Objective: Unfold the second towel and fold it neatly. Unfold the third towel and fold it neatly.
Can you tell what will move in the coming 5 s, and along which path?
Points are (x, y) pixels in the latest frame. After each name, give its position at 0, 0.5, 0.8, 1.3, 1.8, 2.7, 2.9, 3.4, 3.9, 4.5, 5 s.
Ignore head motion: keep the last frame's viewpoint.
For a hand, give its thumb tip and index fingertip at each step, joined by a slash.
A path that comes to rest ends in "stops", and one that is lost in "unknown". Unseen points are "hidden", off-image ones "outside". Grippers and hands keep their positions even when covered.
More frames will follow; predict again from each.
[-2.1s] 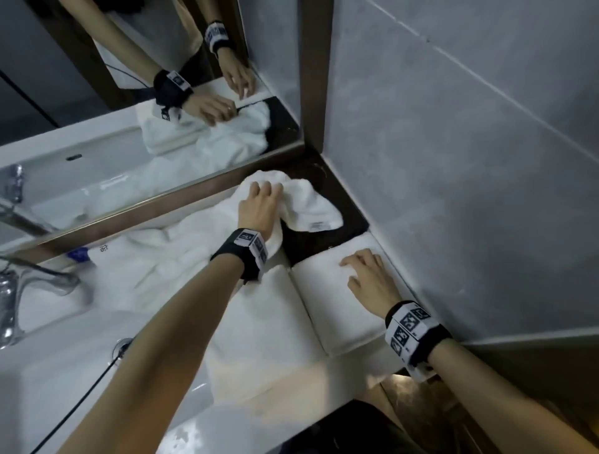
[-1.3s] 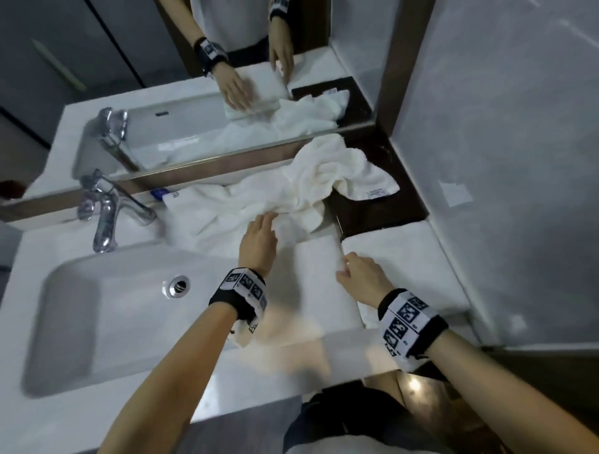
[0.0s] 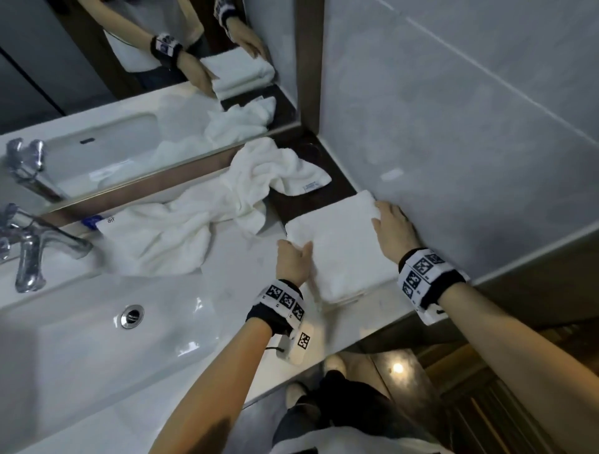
white towel with red logo: (213, 206) (213, 206) (213, 206) (224, 199) (225, 206) (238, 186) (248, 202) (238, 217) (235, 220) (238, 165) (276, 209)
left hand: (309, 243)/(291, 245) (334, 247)/(319, 219) (303, 230)/(298, 205) (183, 241)/(168, 222) (152, 236)/(139, 230) (149, 130)/(158, 136) (202, 152)/(214, 162) (222, 179)/(235, 177) (216, 181)/(223, 185) (176, 111)/(176, 116) (214, 223)/(200, 206)
right hand: (375, 219)/(378, 205) (348, 230)/(349, 204) (344, 205)/(342, 199) (311, 177)/(330, 165) (301, 160)/(308, 166) (268, 107)/(263, 108) (247, 150)/(242, 143) (236, 173)/(239, 169) (223, 171)/(238, 180) (193, 69)/(196, 88) (267, 102)/(274, 120)

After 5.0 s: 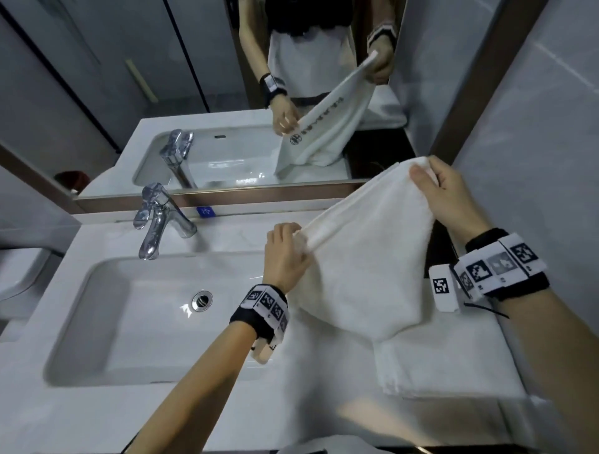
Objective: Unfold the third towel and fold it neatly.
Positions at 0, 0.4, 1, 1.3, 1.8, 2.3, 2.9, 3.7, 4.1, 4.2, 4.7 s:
white towel with red logo: (367, 257) (376, 268) (374, 267) (377, 274) (368, 255) (356, 184) (357, 239) (350, 246) (349, 250) (347, 244) (359, 186)
left hand: (308, 256)/(300, 235) (314, 248)/(315, 249) (299, 220)/(297, 214) (315, 226)/(322, 218) (290, 212)/(289, 214) (230, 130)/(232, 138) (253, 218)/(247, 227) (273, 216)/(270, 224) (272, 241)/(272, 251) (265, 228)/(264, 235) (233, 154)/(230, 155)
right hand: (411, 166)/(410, 182) (445, 194)/(436, 203) (454, 219)/(455, 233) (449, 230)/(451, 242) (462, 215)/(458, 223) (512, 122)/(503, 133) (462, 176)/(468, 200) (421, 191)/(427, 216) (423, 221)/(420, 226) (428, 208)/(421, 208) (488, 141)/(482, 147)

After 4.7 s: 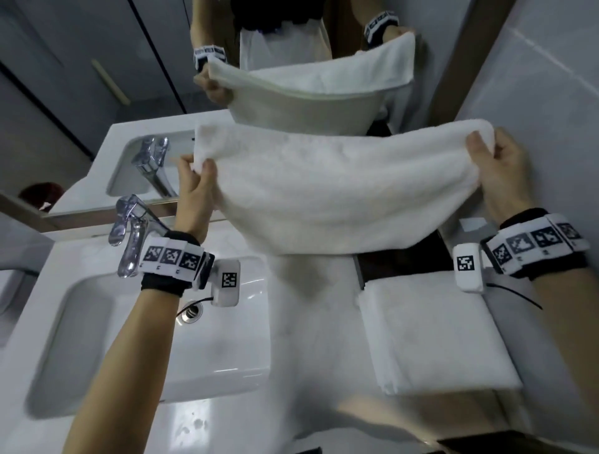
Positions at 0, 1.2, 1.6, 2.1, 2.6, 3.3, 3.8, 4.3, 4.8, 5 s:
white towel with red logo: (344, 187) (347, 263) (348, 265) (349, 265) (346, 266) (353, 271) (351, 274) (348, 257) (349, 271) (349, 271)
left hand: (209, 162)/(206, 162) (264, 230)/(253, 232) (275, 261)/(273, 265) (267, 264)/(257, 268) (257, 280)/(253, 290) (259, 307)/(256, 311) (268, 341)/(257, 335) (237, 310)/(242, 284) (250, 300)/(253, 296) (282, 278)/(281, 258)
right hand: (472, 134)/(466, 140) (424, 207)/(420, 208) (435, 231)/(428, 238) (439, 230)/(439, 246) (456, 239)/(447, 241) (473, 272)/(475, 279) (461, 305)/(472, 282) (474, 297)/(456, 275) (443, 256)/(437, 253) (417, 222)/(415, 216)

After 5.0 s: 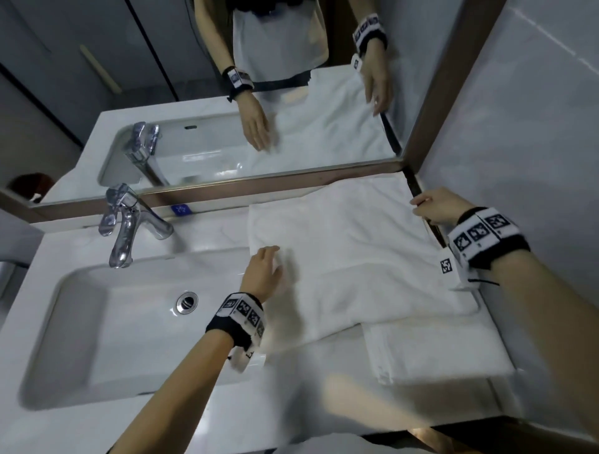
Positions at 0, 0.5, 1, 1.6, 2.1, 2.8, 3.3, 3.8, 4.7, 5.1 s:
white towel with red logo: (346, 260) (353, 262) (352, 262) (346, 257) (345, 259) (340, 240) (333, 235) (334, 240) (329, 192) (336, 233)
left hand: (277, 268)/(276, 248) (344, 228)/(337, 198) (354, 232)/(339, 197) (282, 271)/(279, 252) (268, 324)/(254, 330) (222, 271)/(223, 262) (225, 227)/(222, 241) (255, 227)/(242, 230) (212, 234)/(232, 224) (247, 238)/(245, 251)
right hand: (413, 211)/(411, 205) (397, 188)/(406, 186) (396, 175)/(409, 174) (422, 242)/(421, 227) (442, 285)/(461, 266) (460, 242)/(454, 226) (426, 180)/(425, 196) (395, 190)/(405, 194) (442, 173)/(423, 171) (409, 204)/(423, 203)

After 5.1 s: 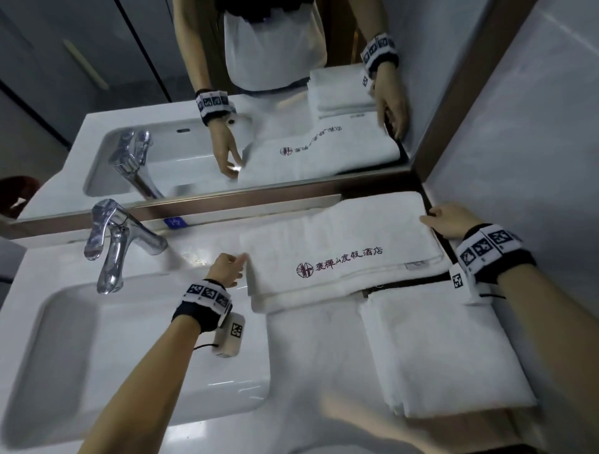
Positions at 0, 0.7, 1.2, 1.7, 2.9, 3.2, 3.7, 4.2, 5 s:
white towel with red logo: (342, 248) (335, 233) (334, 232) (334, 233) (336, 240) (336, 238) (336, 238) (346, 237) (300, 242)
left hand: (247, 254)/(245, 267) (253, 253)/(235, 255) (255, 257)/(243, 268) (247, 248)/(249, 248) (294, 244)/(280, 214) (326, 248)/(319, 222) (305, 254)/(281, 218) (349, 268)/(336, 221) (292, 271)/(301, 258)
right hand: (419, 218)/(433, 216) (414, 216)/(422, 225) (404, 220)/(409, 230) (415, 213)/(418, 215) (403, 216)/(413, 194) (341, 243)/(333, 215) (396, 228)/(414, 198) (397, 218)/(394, 201) (297, 209)/(299, 195)

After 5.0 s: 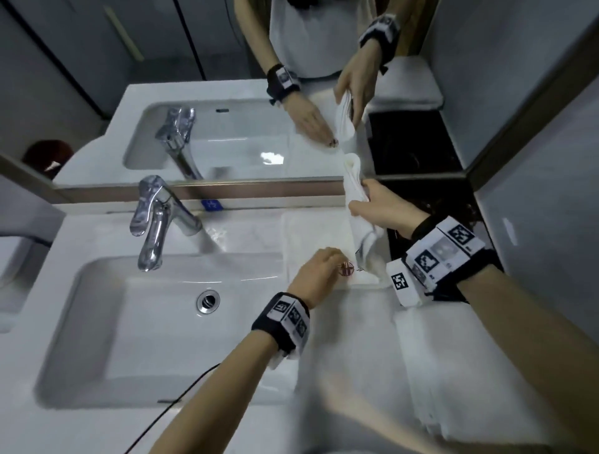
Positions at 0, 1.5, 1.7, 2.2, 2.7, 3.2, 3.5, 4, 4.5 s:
white towel with red logo: (344, 242) (327, 241) (328, 244) (318, 268) (311, 295) (408, 329) (519, 364) (475, 377) (457, 393)
left hand: (330, 270)/(340, 257) (268, 238)/(300, 249) (283, 233)/(293, 252) (287, 289)/(280, 274) (278, 291)/(270, 294) (343, 316)/(339, 310) (450, 344)/(431, 344) (420, 366)/(405, 367) (450, 391)/(436, 341)
right hand: (349, 208)/(349, 192) (283, 252)/(295, 225) (309, 243)/(305, 227) (337, 263)/(334, 237) (340, 296)/(363, 263) (455, 328)/(463, 304) (577, 361)/outside (531, 380)/(545, 338) (468, 382)/(474, 337)

